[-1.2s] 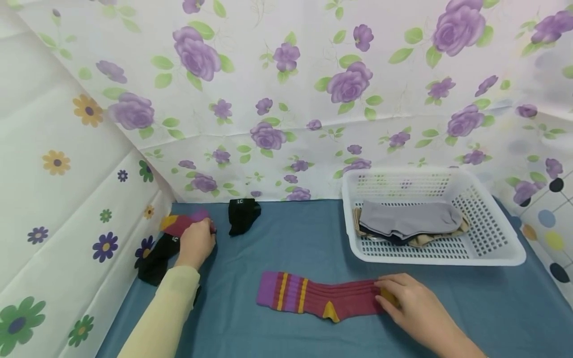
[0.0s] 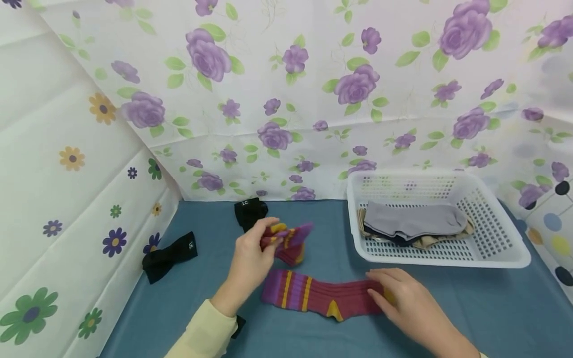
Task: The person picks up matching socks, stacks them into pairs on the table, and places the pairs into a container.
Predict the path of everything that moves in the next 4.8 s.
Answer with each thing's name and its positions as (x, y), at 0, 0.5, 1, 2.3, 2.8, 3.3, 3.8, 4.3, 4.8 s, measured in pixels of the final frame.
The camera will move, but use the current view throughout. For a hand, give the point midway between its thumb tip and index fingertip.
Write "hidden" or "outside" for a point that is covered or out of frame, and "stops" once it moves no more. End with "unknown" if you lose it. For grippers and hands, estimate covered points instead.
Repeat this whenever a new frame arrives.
maroon and purple striped sock: (288, 242) (317, 263) (331, 267) (335, 242) (338, 255) (337, 277) (334, 279) (332, 289) (332, 291)
left hand: (278, 228) (313, 251) (330, 256) (315, 256) (290, 240) (272, 246) (270, 244) (265, 251) (267, 250)
right hand: (361, 283) (346, 273) (338, 277) (350, 262) (368, 262) (377, 287) (388, 290) (393, 296) (397, 299)

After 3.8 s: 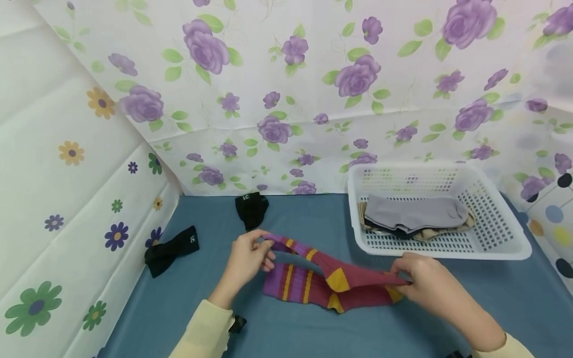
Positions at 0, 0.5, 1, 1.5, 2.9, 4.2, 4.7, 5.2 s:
maroon and purple striped sock: (335, 271) (332, 281) (333, 283) (332, 286) (334, 292) stops
left hand: (271, 238) (266, 244) (268, 244) (267, 243) (274, 270) (272, 263) (278, 271) (271, 263)
right hand: (389, 282) (394, 288) (398, 291) (381, 291) (380, 281) (379, 276) (374, 279) (379, 271)

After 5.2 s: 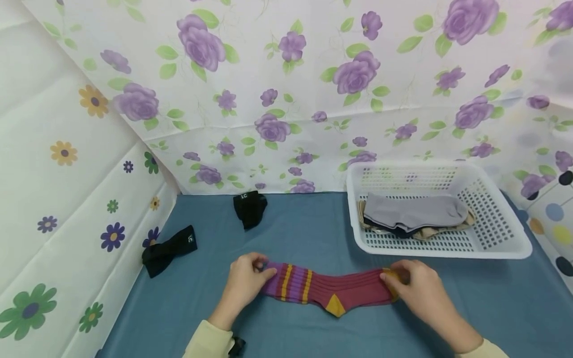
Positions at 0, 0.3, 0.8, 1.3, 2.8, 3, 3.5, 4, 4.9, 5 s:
maroon and purple striped sock: hidden hidden hidden hidden (329, 297) (327, 296) (326, 281) (343, 237) (425, 201) (427, 201)
maroon and purple striped sock: (332, 290) (332, 291) (332, 291) (332, 291) (329, 295) (327, 294) (326, 278) (344, 234) (425, 199) (426, 200)
left hand: (269, 263) (264, 261) (269, 270) (271, 273) (268, 274) (270, 271) (264, 258) (271, 221) (357, 193) (360, 193)
right hand: (379, 270) (384, 269) (382, 275) (378, 275) (372, 280) (368, 282) (374, 276) (410, 236) (473, 187) (475, 187)

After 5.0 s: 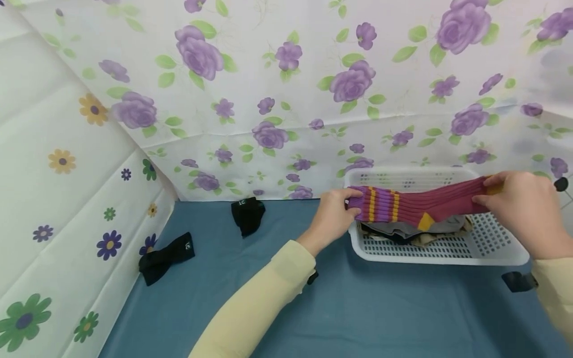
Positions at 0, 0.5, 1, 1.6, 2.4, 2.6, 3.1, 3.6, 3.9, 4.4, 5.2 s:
black ankle sock: (248, 215) (248, 215) (248, 215) (248, 215) (248, 215) (248, 215) (248, 215) (248, 215) (248, 215) (251, 207) (279, 237)
left hand: (357, 200) (366, 202) (365, 210) (369, 210) (368, 214) (365, 209) (318, 218) (281, 252) (269, 229) (255, 212) (276, 241)
right hand: (471, 194) (466, 205) (457, 212) (448, 214) (440, 214) (426, 209) (382, 239) (358, 286) (354, 287) (347, 286) (339, 289)

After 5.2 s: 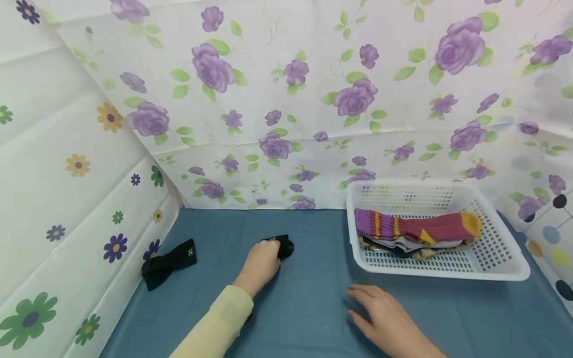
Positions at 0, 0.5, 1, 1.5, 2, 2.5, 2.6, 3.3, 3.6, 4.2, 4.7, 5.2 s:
black ankle sock: (281, 246) (319, 261) (337, 281) (329, 279) (327, 279) (314, 276) (311, 270) (312, 279) (318, 284) (321, 296) stops
left hand: (278, 250) (316, 260) (330, 274) (315, 262) (294, 261) (281, 254) (277, 253) (272, 266) (273, 268) (282, 278) (284, 277) (293, 281)
right hand: (340, 300) (331, 280) (330, 270) (333, 274) (354, 271) (349, 289) (350, 291) (354, 295) (359, 284) (362, 292) (367, 291) (349, 295)

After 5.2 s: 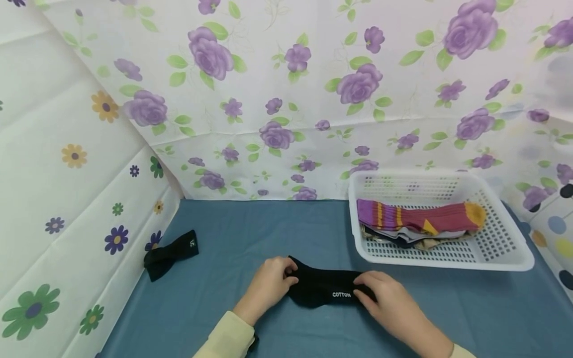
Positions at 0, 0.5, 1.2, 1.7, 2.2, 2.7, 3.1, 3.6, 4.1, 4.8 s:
black ankle sock: (171, 255) (171, 255) (171, 255) (171, 255) (171, 255) (171, 255) (159, 262) (165, 266) (195, 249) (288, 243)
left hand: (294, 272) (296, 276) (296, 276) (292, 271) (235, 234) (212, 230) (200, 235) (197, 250) (219, 252) (277, 238)

